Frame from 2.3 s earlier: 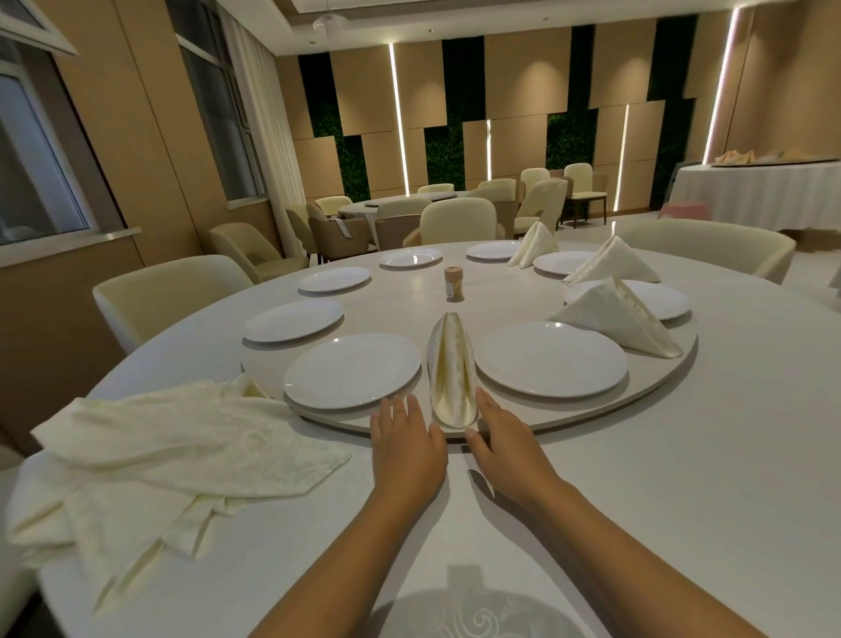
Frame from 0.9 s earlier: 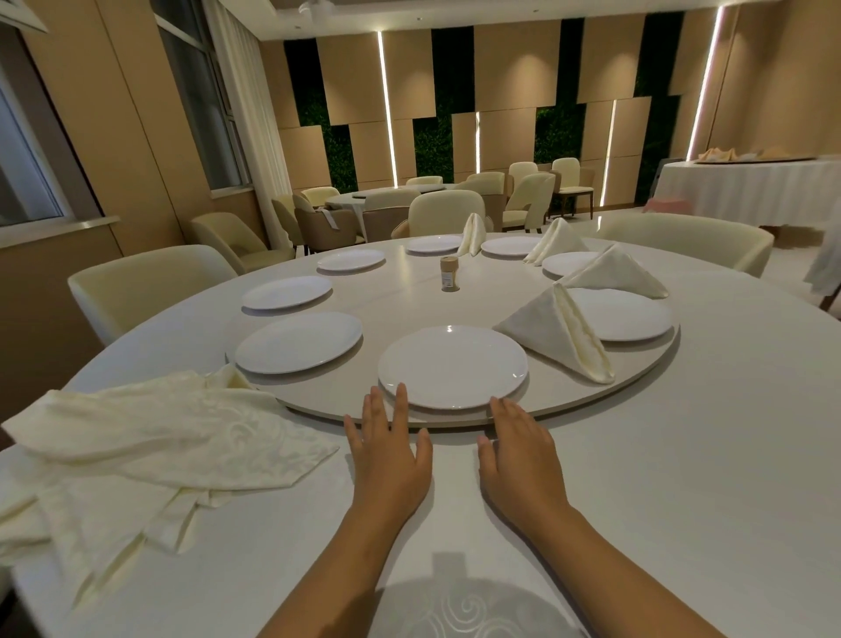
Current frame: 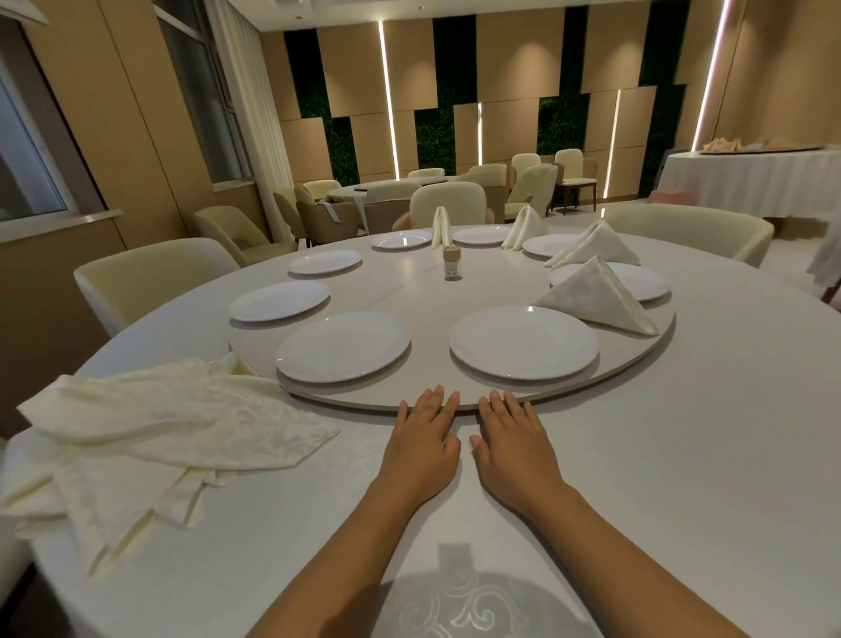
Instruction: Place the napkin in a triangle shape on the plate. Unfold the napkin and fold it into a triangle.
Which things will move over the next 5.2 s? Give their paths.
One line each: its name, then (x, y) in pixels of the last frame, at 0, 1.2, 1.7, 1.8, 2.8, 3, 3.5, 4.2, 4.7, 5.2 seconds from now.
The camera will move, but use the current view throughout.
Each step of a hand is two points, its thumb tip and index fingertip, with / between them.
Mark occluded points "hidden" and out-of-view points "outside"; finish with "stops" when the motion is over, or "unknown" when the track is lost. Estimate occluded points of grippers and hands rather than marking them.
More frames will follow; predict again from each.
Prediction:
cream patterned cloth napkin: (184, 417) (219, 541) (403, 525) (421, 514) (467, 416) (456, 435) (441, 465) (475, 514) (410, 490) (405, 502)
left hand: (450, 424)/(454, 384) (347, 494)/(383, 477) (362, 462)/(387, 461) (431, 503)/(423, 493) (350, 214)/(372, 232) (374, 292)/(379, 310) (402, 349)/(396, 342) (440, 541)/(423, 542) (197, 428)/(212, 430) (287, 483)/(306, 435)
right hand: (472, 426)/(483, 387) (383, 481)/(360, 472) (432, 316)/(435, 370) (433, 287)/(437, 342) (462, 91)/(477, 145) (451, 227)/(458, 254) (445, 309)/(450, 302) (455, 467)/(451, 456) (476, 452)/(463, 428) (406, 539)/(400, 506)

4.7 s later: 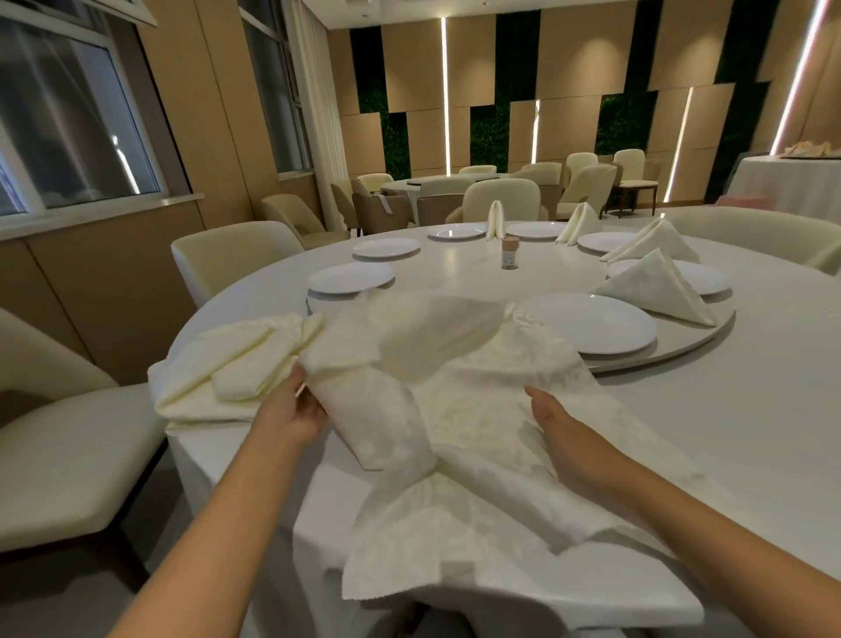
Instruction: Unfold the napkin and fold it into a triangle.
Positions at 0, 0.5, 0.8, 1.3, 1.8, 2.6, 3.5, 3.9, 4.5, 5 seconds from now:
cream patterned cloth napkin: (473, 434) (473, 437) (487, 444) (494, 456) (502, 449) (480, 490) (462, 480) (458, 478) (498, 430) (505, 426)
left hand: (307, 362)/(319, 364) (389, 401)/(399, 370) (396, 424)/(397, 458) (384, 436)/(400, 439) (376, 427)/(343, 459) (378, 427)/(367, 445) (366, 409)/(367, 416) (378, 406)/(373, 409) (443, 347)/(437, 346) (497, 454)/(484, 414)
right hand: (538, 400)/(524, 386) (478, 458)/(468, 441) (531, 444)/(510, 428) (496, 572)/(481, 523) (564, 466)/(590, 503) (507, 438)/(495, 424) (483, 365)/(494, 381) (480, 371)/(488, 379) (549, 328)/(560, 348) (509, 401)/(498, 389)

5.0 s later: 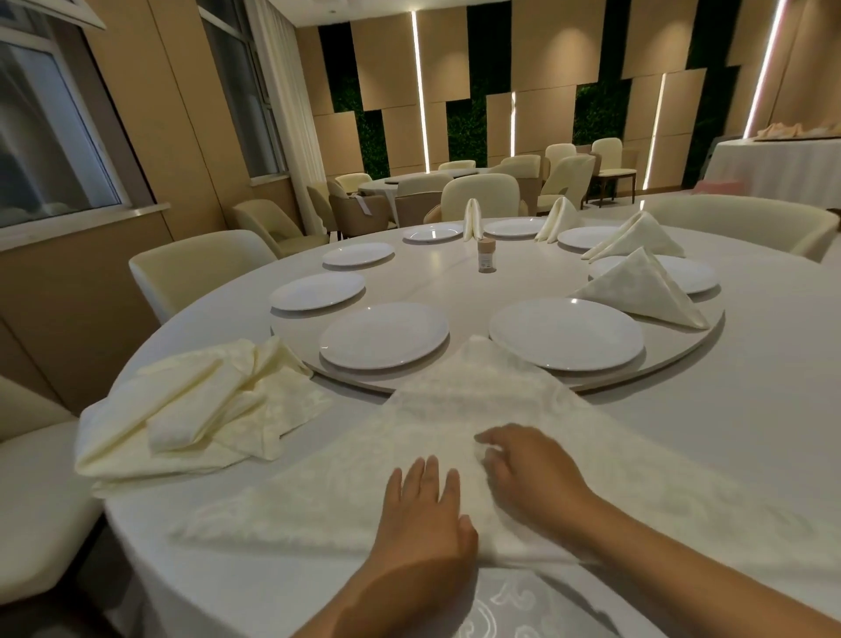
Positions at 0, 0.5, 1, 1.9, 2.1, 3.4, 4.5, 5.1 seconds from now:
cream patterned cloth napkin: (480, 467) (460, 465) (464, 472) (484, 474) (490, 479) (470, 473) (448, 545) (492, 509)
left hand: (469, 511)/(457, 451) (347, 507)/(345, 458) (319, 496)/(322, 454) (575, 540)/(566, 477) (575, 540)/(569, 478) (256, 500)/(261, 475) (236, 498)/(258, 497) (389, 417)/(395, 431)
right hand: (484, 437)/(472, 421) (471, 504)/(465, 457) (470, 500)/(463, 460) (648, 521)/(642, 468) (714, 519)/(708, 467) (416, 524)/(398, 489) (403, 607)/(403, 632) (425, 525)/(435, 520)

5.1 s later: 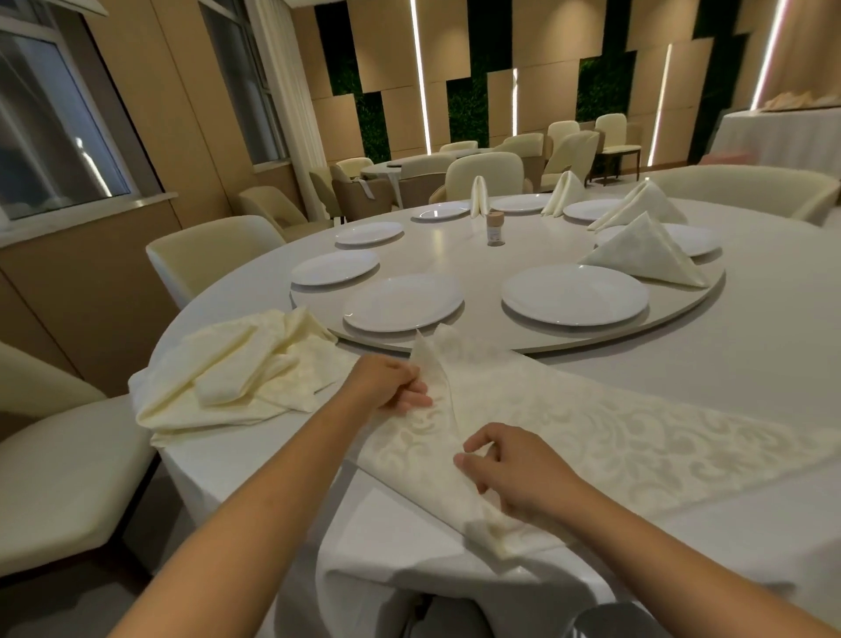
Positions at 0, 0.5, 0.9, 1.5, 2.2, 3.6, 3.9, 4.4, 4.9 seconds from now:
cream patterned cloth napkin: (513, 441) (531, 434) (533, 434) (540, 430) (541, 427) (541, 473) (540, 461) (501, 436) (462, 440)
left hand: (415, 369)/(421, 381) (426, 350)/(432, 361) (432, 349)/(426, 339) (449, 460)/(441, 414) (434, 465)/(425, 408) (504, 550)/(495, 555) (588, 554)/(572, 544) (502, 498)/(491, 519) (481, 475)/(493, 432)
right hand: (456, 449)/(463, 449) (474, 429)/(467, 400) (480, 425)/(468, 405) (479, 427)/(470, 417) (507, 520)/(483, 442) (584, 569)/(579, 559) (576, 531)/(575, 538) (529, 432)/(540, 413) (478, 426)/(483, 408)

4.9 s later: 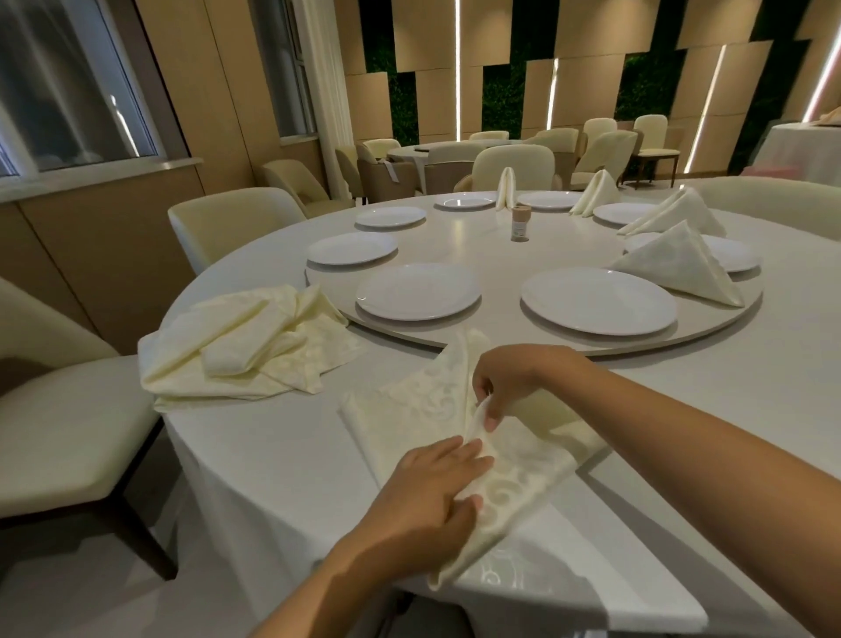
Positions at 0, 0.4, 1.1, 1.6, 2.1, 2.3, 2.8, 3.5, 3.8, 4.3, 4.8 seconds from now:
cream patterned cloth napkin: (467, 441) (473, 432) (465, 435) (473, 429) (467, 430) (468, 440) (467, 436) (468, 422) (480, 463) (500, 499) (486, 496)
left hand: (483, 480)/(500, 437) (486, 500)/(497, 453) (494, 481)/(499, 445) (510, 488)/(499, 423) (512, 486)/(505, 425) (471, 460)/(484, 431) (425, 554)/(435, 508) (413, 464)/(418, 472) (438, 446)/(434, 463) (443, 435)/(452, 433) (448, 398)/(441, 373)
right hand: (484, 428)/(491, 409) (502, 340)/(497, 320) (493, 347)/(496, 326) (514, 477)/(498, 426) (553, 450)/(553, 403) (545, 471)/(521, 427) (501, 504)/(491, 500) (517, 462)/(514, 481) (544, 416)/(550, 440) (525, 394)/(528, 408) (513, 377)/(510, 368)

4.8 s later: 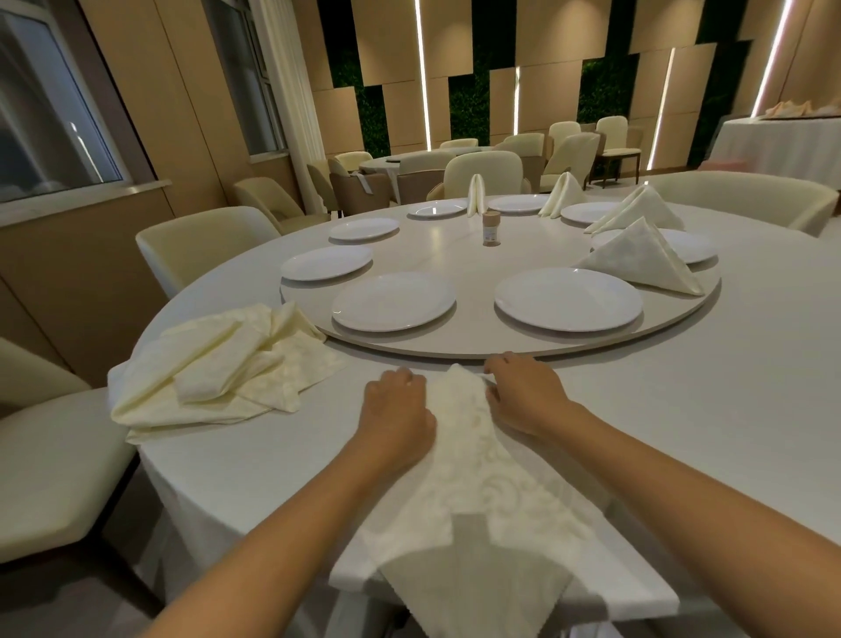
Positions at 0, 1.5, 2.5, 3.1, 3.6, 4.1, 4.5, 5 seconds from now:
cream patterned cloth napkin: (470, 500) (476, 501) (472, 494) (476, 460) (471, 470) stops
left hand: (426, 405)/(419, 381) (492, 417)/(494, 384) (390, 436)/(374, 423) (371, 426)/(387, 426) (383, 451)/(390, 452) (488, 436)/(484, 401) (524, 474)/(506, 411) (525, 473)/(506, 411)
right hand: (489, 379)/(487, 371) (511, 426)/(513, 389) (551, 432)/(554, 434) (568, 406)/(552, 405) (558, 437)/(552, 430) (555, 442)/(551, 434) (557, 435)/(553, 420) (587, 402)/(574, 399)

